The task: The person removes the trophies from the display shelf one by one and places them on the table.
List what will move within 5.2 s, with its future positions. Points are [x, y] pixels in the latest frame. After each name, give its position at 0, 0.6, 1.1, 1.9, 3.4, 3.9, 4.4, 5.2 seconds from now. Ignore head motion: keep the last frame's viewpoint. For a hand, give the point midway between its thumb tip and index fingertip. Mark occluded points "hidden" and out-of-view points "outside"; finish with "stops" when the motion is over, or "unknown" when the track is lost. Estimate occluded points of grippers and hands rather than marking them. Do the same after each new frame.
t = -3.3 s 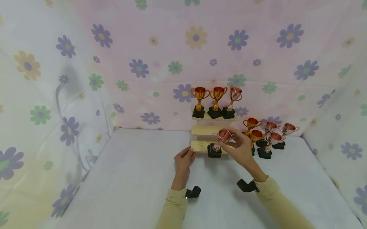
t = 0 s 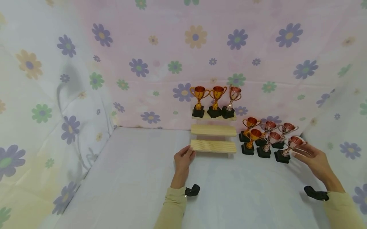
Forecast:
gold trophy with black base: [198, 101] [198, 101] [198, 101] [199, 102] [179, 113] [179, 127] stops
left hand: [188, 147] [186, 146] [174, 130] [190, 92] [172, 107] [173, 121] stops

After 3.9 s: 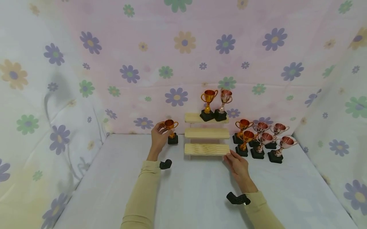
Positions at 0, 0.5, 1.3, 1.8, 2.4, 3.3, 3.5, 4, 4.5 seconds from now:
left hand: [167, 126] [169, 126] [169, 126] [155, 129] [174, 109] [202, 95] [204, 96] stops

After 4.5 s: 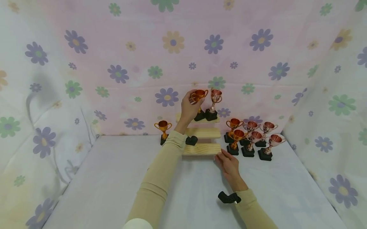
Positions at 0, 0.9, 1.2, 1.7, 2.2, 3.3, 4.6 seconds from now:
gold trophy with black base: [200, 105] [183, 106] [174, 112] [143, 123] [133, 131] [148, 136] [148, 136]
left hand: [197, 94] [178, 96] [167, 103] [135, 114] [125, 124] [138, 131] [195, 95]

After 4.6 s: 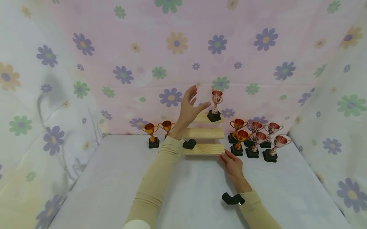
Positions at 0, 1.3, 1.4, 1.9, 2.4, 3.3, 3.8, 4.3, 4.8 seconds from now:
rose-gold trophy with black base: [216, 106] [216, 106] [216, 107] [216, 106] [214, 107] [200, 114] [168, 134] [137, 140] [133, 136]
left hand: [198, 95] [214, 95] [214, 95] [214, 95] [209, 94] [198, 105] [164, 125] [130, 132] [128, 128]

